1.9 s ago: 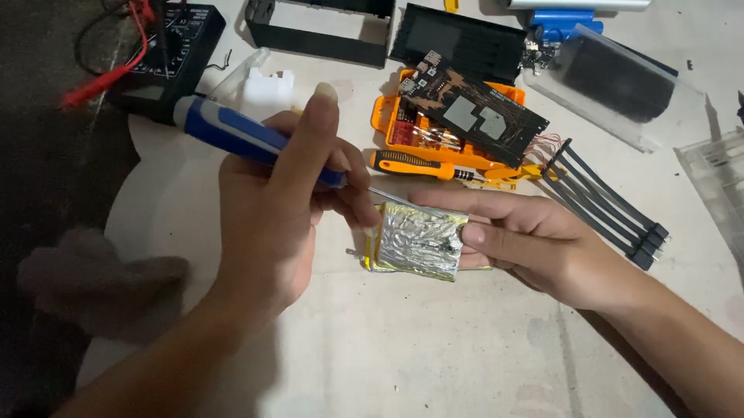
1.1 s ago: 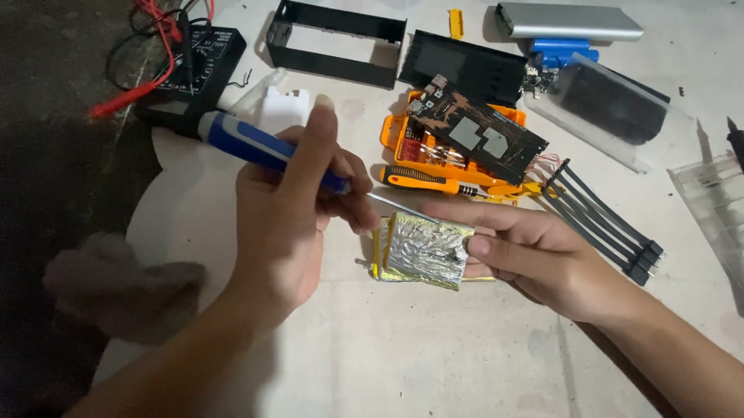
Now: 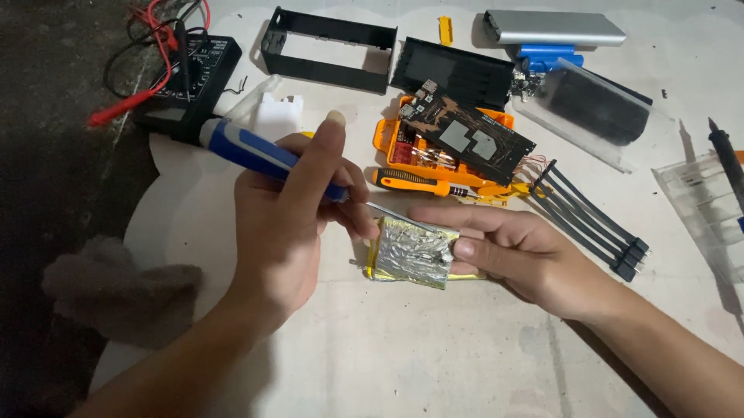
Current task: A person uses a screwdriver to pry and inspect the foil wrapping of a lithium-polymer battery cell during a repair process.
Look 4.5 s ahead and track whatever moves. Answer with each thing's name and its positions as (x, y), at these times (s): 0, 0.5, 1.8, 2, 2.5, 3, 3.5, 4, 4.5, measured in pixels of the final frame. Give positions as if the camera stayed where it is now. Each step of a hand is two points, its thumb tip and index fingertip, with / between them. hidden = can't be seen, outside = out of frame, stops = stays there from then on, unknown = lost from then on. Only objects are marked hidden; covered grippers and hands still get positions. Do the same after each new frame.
blue and gray screwdriver: (286, 166) (283, 169) (284, 165) (293, 171) (284, 165) (292, 169) (305, 168) (296, 172) (313, 180)
left hand: (335, 129)/(349, 186) (341, 133)/(344, 189) (333, 131)/(345, 181) (350, 138)/(356, 193) (332, 130)/(349, 185) (342, 136)/(349, 186) (346, 136)/(356, 188) (353, 138)/(354, 191) (372, 155)/(372, 201)
right hand: (456, 246)/(414, 214) (459, 245)/(414, 217) (457, 244)/(414, 214) (457, 243)/(414, 215) (455, 246)/(413, 216) (456, 246)/(414, 215) (457, 244)/(413, 215) (450, 288)/(411, 208) (445, 288)/(408, 212)

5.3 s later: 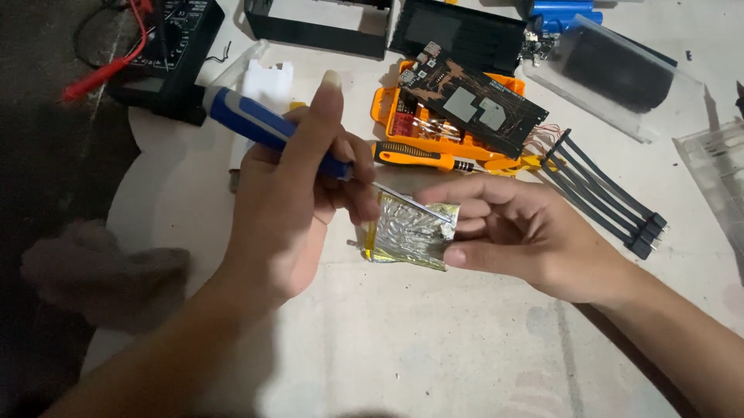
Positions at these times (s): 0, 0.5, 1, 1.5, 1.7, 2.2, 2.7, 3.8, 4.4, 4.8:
blue and gray screwdriver: (288, 139) (283, 141) (267, 134) (248, 130) (266, 130) (290, 138) (282, 136) (239, 142) (341, 197) (395, 249)
small silver foil battery cell: (414, 232) (414, 236) (416, 236) (454, 200) (463, 195) (451, 192) (443, 196) (464, 186) (464, 199) (469, 201)
left hand: (331, 95)/(347, 162) (335, 98)/(349, 165) (308, 84)/(327, 154) (269, 74)/(299, 141) (286, 79)/(315, 132) (308, 93)/(343, 144) (311, 104)/(340, 132) (283, 103)/(309, 162) (434, 212)/(441, 192) (437, 251)/(444, 209)
right hand: (449, 261)/(417, 202) (463, 230)/(463, 233) (494, 187)/(480, 226) (496, 208)/(454, 148) (511, 227)/(473, 162) (483, 220)/(453, 200) (480, 225)/(430, 145) (491, 230)/(451, 136) (501, 226)/(445, 156) (506, 219)/(440, 159)

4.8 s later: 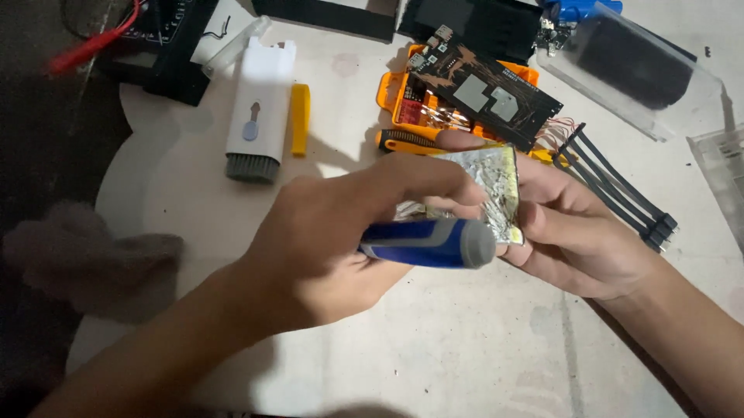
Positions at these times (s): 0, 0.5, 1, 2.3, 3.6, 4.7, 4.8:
blue and gray screwdriver: (401, 242) (404, 232) (394, 220) (420, 234) (429, 244) (274, 133) (258, 121)
small silver foil battery cell: (480, 193) (478, 193) (478, 191) (474, 188) (477, 191) (458, 197) (457, 199)
left hand: (445, 245)/(457, 200) (435, 256)/(451, 182) (437, 238)/(446, 166) (403, 213)/(453, 211) (404, 205)/(447, 217) (319, 103)/(343, 159) (264, 83)/(319, 129)
right hand: (522, 213)/(449, 147) (512, 218)/(449, 166) (510, 214)/(449, 165) (514, 210)/(445, 154) (512, 209)/(439, 158) (490, 207)/(444, 156) (488, 212)/(437, 160)

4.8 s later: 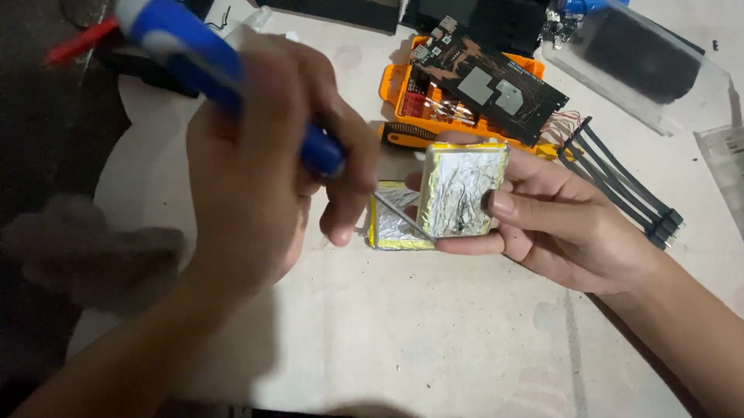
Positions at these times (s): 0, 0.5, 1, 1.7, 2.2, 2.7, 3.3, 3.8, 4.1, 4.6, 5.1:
blue and gray screwdriver: (263, 102) (293, 134) (296, 168) (301, 177) (296, 185) (296, 180) (295, 174) (294, 170) (287, 164) (288, 151) (301, 128)
small silver foil battery cell: (463, 190) (455, 192) (454, 192) (454, 191) (455, 191) (452, 191) (454, 191) (453, 190) (449, 191) (448, 193) (447, 198)
left hand: (269, 60)/(324, 114) (370, 128)/(377, 159) (404, 155)/(399, 176) (411, 167)/(400, 192) (422, 190)/(389, 190) (431, 197)/(383, 193) (431, 175)/(380, 198) (429, 173)/(394, 193) (413, 143)/(357, 181) (400, 118)/(355, 165) (392, 96)/(356, 149)
right hand: (494, 203)/(443, 151) (487, 213)/(436, 147) (482, 214)/(435, 150) (481, 212)/(437, 159) (481, 213)/(438, 166) (479, 214)/(434, 165) (479, 213)/(437, 168) (479, 212)/(438, 170) (478, 215)/(436, 166) (478, 213)/(431, 156) (473, 218)/(429, 160)

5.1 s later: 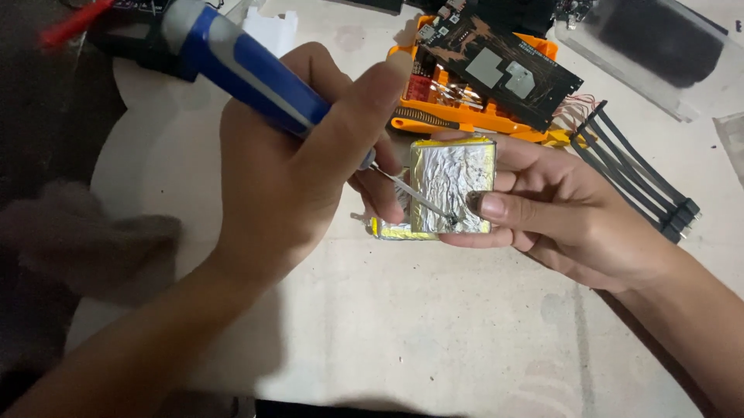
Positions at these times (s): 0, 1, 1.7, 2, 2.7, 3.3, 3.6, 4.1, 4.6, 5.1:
blue and gray screwdriver: (296, 108) (316, 106) (321, 111) (351, 131) (290, 105) (309, 107) (310, 109) (293, 104) (309, 106) (327, 116)
left hand: (396, 71)/(357, 131) (382, 68)/(371, 133) (369, 74)/(381, 146) (408, 93)/(412, 172) (367, 55)/(345, 127) (372, 59)/(360, 128) (371, 59)/(368, 137) (371, 53)/(347, 126) (372, 62)/(352, 123) (378, 85)/(388, 145)
right hand: (480, 207)/(434, 146) (475, 214)/(426, 156) (475, 209)/(426, 159) (481, 199)/(435, 153) (481, 202)/(437, 153) (481, 200)/(439, 133) (478, 201)/(438, 133) (479, 201)/(440, 135) stops

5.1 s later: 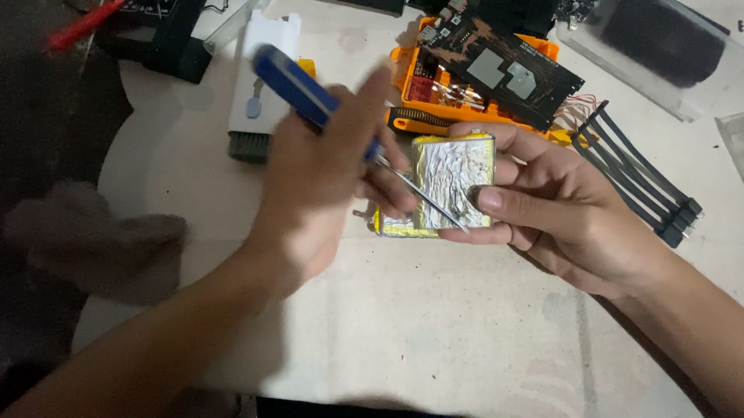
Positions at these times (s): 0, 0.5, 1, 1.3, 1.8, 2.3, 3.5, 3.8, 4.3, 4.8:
blue and gray screwdriver: (330, 116) (310, 110) (274, 88) (268, 87) (263, 99) (258, 101) (278, 113) (292, 116) (295, 112) (282, 112)
small silver foil battery cell: (453, 182) (459, 174) (452, 176) (439, 205) (423, 248) (418, 249) stops
left hand: (381, 85)/(390, 144) (360, 48)/(376, 140) (313, 20)/(350, 121) (299, 15)/(328, 108) (311, 26)/(315, 117) (309, 34)/(313, 116) (315, 55)/(344, 155) (350, 63)/(349, 139) (343, 60)/(358, 165) (332, 56)/(352, 165)
right hand: (480, 201)/(447, 135) (489, 185)/(453, 130) (491, 217)/(451, 116) (464, 263)/(431, 134) (459, 271)/(411, 203) (456, 278)/(408, 201) (454, 276)/(403, 200) (457, 279)/(409, 202) (455, 280)/(406, 200) (453, 275)/(401, 199)

